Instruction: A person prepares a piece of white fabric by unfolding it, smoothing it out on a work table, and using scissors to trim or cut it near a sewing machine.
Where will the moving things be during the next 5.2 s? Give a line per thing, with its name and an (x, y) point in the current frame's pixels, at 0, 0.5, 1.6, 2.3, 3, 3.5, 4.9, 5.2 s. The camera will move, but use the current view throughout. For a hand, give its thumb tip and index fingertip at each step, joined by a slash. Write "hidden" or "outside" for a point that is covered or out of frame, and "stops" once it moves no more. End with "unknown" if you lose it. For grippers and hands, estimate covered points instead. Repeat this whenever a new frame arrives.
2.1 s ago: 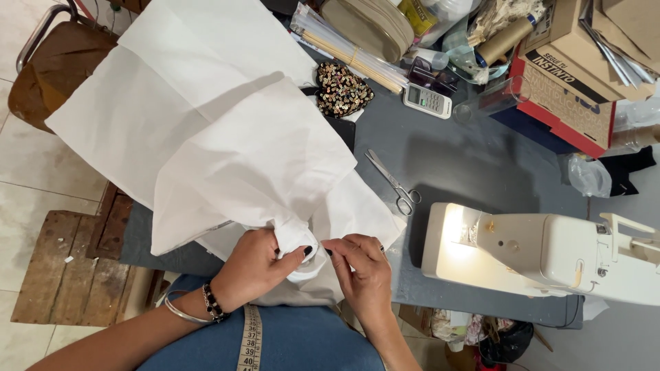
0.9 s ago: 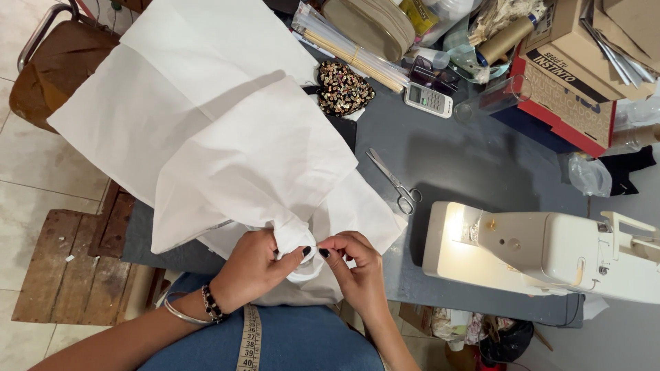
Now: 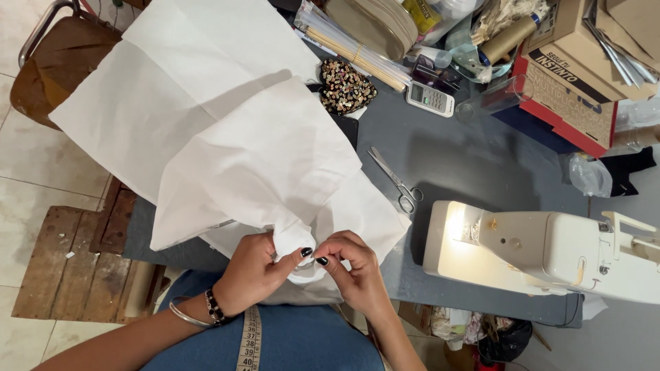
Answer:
left hand: (302, 252)/(293, 263) (305, 255)/(294, 267) (284, 245)/(267, 266) (285, 248)/(256, 272) (285, 250)/(255, 273) (287, 249)/(254, 271) (288, 248)/(262, 271) (285, 250)/(260, 268)
right hand: (323, 256)/(314, 255) (322, 262)/(314, 263) (313, 247)/(303, 245) (314, 247)/(303, 243) (314, 247)/(306, 241) (313, 250)/(304, 244) (313, 250)/(306, 244) (318, 238)/(318, 228)

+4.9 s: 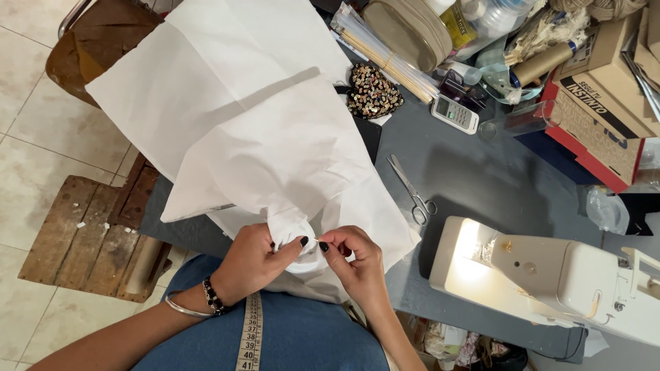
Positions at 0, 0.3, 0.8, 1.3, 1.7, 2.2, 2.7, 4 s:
white sewn fabric piece with grey print: (285, 172) (284, 170) (270, 174) (268, 176) (265, 177) (266, 176) (268, 175) (273, 178)
left hand: (302, 242)/(274, 261) (298, 243)/(273, 259) (268, 248)/(277, 241) (261, 249)/(250, 239) (274, 256)/(267, 261) (268, 254)/(262, 268) (268, 253)/(267, 263) (285, 250)/(285, 255)
right hand: (326, 247)/(321, 240) (334, 236)/(334, 226) (287, 251)/(287, 247) (289, 248)/(288, 248) (285, 250)/(285, 253) (283, 252)/(283, 255) (290, 245)/(289, 248) (314, 242)/(302, 239)

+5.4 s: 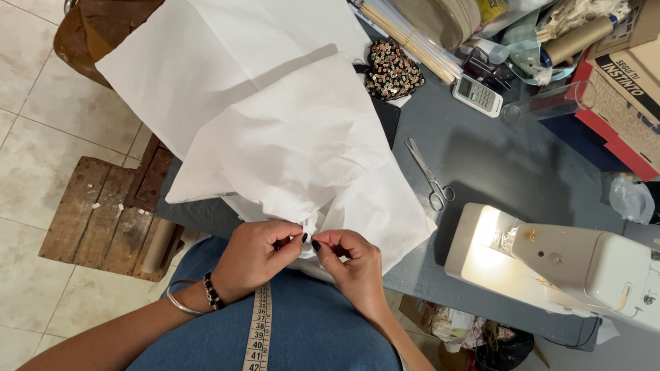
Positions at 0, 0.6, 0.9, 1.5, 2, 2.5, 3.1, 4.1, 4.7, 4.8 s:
left hand: (298, 239)/(287, 257) (299, 239)/(291, 256) (300, 237)/(296, 246) (296, 233)/(295, 237) (296, 237)/(296, 242) (298, 239)/(279, 261) stops
right hand: (319, 246)/(315, 239) (323, 244)/(319, 238) (335, 226)/(329, 218) (307, 233)/(308, 231) (314, 228)/(314, 231) (347, 239)/(333, 231) (322, 251)/(318, 243) (319, 252)/(316, 247) (317, 248)/(311, 241) (317, 247)/(311, 240)

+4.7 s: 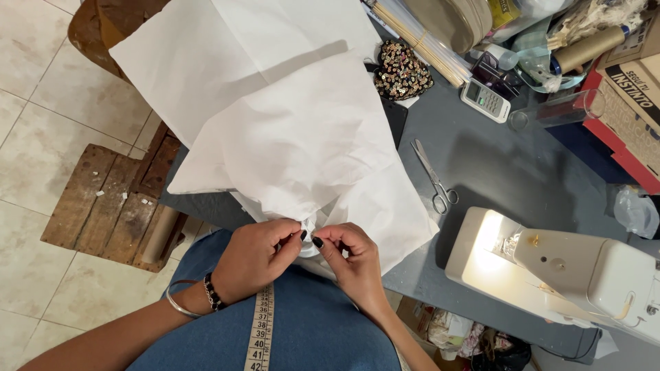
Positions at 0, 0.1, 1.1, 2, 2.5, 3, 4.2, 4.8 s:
left hand: (298, 237)/(284, 255) (297, 237)/(285, 255) (299, 236)/(302, 239) (304, 220)/(301, 229) (297, 228)/(303, 223) (299, 226)/(303, 228) (299, 227)/(302, 228) (297, 228)/(300, 234)
right hand: (320, 241)/(314, 234) (320, 240)/(314, 233) (314, 229)/(315, 230) (318, 224)/(321, 229) (334, 228)/(329, 221) (321, 236)/(320, 232) (319, 237)/(315, 232) (317, 232)/(313, 230)

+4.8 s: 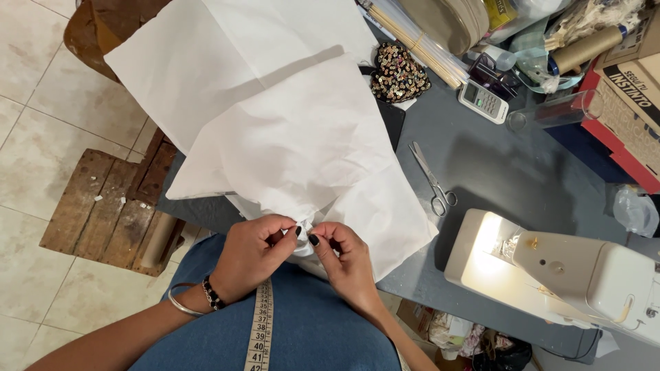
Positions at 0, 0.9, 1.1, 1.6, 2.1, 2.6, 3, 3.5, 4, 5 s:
white sewn fabric piece with grey print: (291, 161) (291, 160) (291, 160) (291, 160) (291, 160) (290, 159) (291, 159) (291, 160) (295, 164) (308, 184)
left hand: (295, 234)/(297, 239) (295, 234)/(299, 234) (295, 234)/(298, 233) (295, 232)/(298, 235) (295, 233)/(298, 238) (293, 231)/(297, 237) (297, 227)/(295, 234) (287, 227)/(290, 226) (298, 238)/(307, 225) (334, 215)/(328, 199)
right hand: (314, 237)/(310, 235) (317, 236)/(315, 234) (315, 236)/(313, 234) (314, 236)/(310, 234) (318, 233)/(314, 232) (331, 227)/(331, 223) (310, 228)/(311, 227) (314, 222)/(318, 226) (328, 222)/(329, 224) (357, 238)/(355, 216)

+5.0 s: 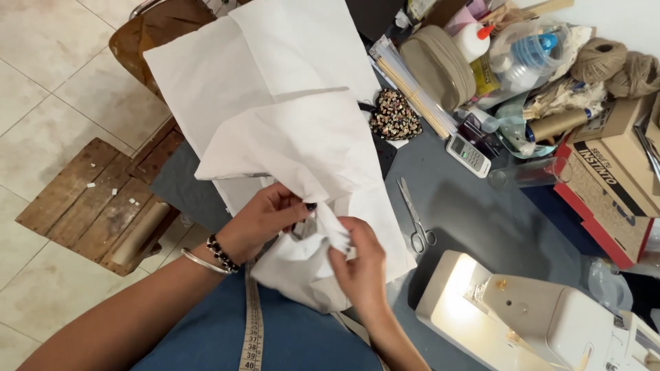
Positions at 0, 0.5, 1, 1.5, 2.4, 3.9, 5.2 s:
white sewn fabric piece with grey print: (297, 180) (334, 161) (335, 167) (329, 182) (314, 180) (317, 174) (333, 172)
left hand: (315, 209)/(312, 196) (356, 180)/(337, 190) (345, 167)/(348, 157) (338, 172)/(339, 172) (315, 230)/(317, 230) (308, 210)/(311, 215) (344, 218)/(328, 218)
right hand: (334, 244)/(335, 220) (351, 222)/(355, 207) (358, 214)/(348, 208) (336, 221)/(333, 219) (333, 225)/(328, 222) (330, 225)/(340, 210) (411, 214)/(416, 206)

